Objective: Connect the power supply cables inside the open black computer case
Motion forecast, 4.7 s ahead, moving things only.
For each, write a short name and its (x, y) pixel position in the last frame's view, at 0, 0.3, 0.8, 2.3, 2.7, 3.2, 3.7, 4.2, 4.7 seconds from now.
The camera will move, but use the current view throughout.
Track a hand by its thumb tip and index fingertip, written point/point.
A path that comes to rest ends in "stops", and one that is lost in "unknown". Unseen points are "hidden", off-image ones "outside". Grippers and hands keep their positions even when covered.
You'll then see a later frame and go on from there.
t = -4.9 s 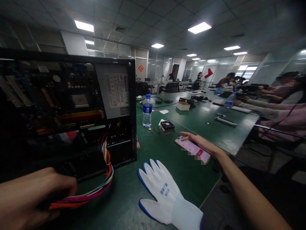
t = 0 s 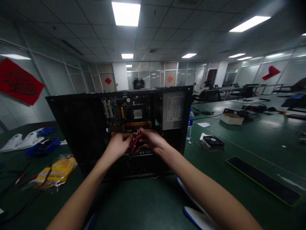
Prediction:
right hand: (139, 128)/(139, 132) (139, 136)/(141, 139) (141, 137)/(141, 141) (142, 137)/(138, 138) (142, 137)/(138, 138) (141, 135)/(138, 138) (140, 135)/(137, 138) (139, 134)/(138, 140) (133, 130)/(134, 140)

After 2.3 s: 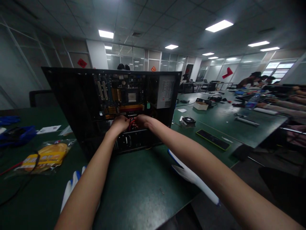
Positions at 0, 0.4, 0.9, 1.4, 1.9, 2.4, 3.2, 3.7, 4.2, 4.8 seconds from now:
multicolored power cable bundle with black connector: (133, 123) (133, 123) (133, 122) (133, 122) (132, 123) (130, 120) (130, 126) (130, 125) (128, 120) (137, 113)
left hand: (130, 120)/(130, 125) (130, 120)/(130, 125) (130, 120)/(130, 125) (130, 120)/(129, 124) (129, 119)/(129, 125) (127, 118)/(126, 119) (130, 117)/(127, 121) (135, 118)/(133, 110) (127, 120)/(122, 121) (142, 121)/(136, 117)
right hand: (135, 119)/(132, 120) (135, 119)/(132, 120) (134, 118)/(132, 120) (133, 117)/(130, 120) (132, 116)/(131, 122) (129, 111)/(129, 121) (133, 131)/(133, 132) (130, 112)/(131, 115) (133, 98)/(134, 110) (135, 118)/(140, 124)

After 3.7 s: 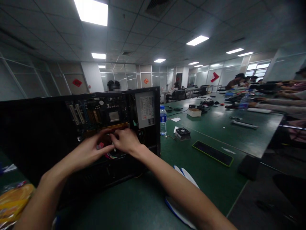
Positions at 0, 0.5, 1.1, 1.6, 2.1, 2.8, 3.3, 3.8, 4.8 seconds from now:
multicolored power cable bundle with black connector: (110, 154) (102, 152) (105, 147) (124, 139) (125, 136) (116, 142) (112, 142) (116, 139) (115, 147)
left hand: (114, 146)/(114, 134) (99, 154)/(96, 152) (110, 159)/(106, 151) (107, 135)/(108, 122) (106, 127)/(111, 122) (108, 129)/(105, 114) (109, 131)/(108, 123) (109, 131)/(110, 128) (111, 140)/(112, 148)
right hand: (111, 136)/(114, 139) (106, 125)/(111, 136) (93, 162)/(111, 161) (111, 127)/(116, 134) (114, 118)/(119, 123) (105, 123)/(110, 126) (106, 123)/(115, 127) (112, 118)/(118, 122) (116, 134)/(119, 131)

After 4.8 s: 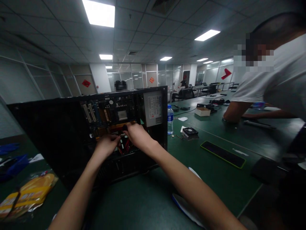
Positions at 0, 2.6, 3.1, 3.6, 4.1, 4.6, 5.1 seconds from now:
right hand: (125, 131)/(127, 129) (126, 136)/(124, 139) (124, 135)/(129, 138) (121, 134)/(125, 142) (122, 137)/(127, 142) (122, 136)/(129, 141) (125, 137)/(130, 140)

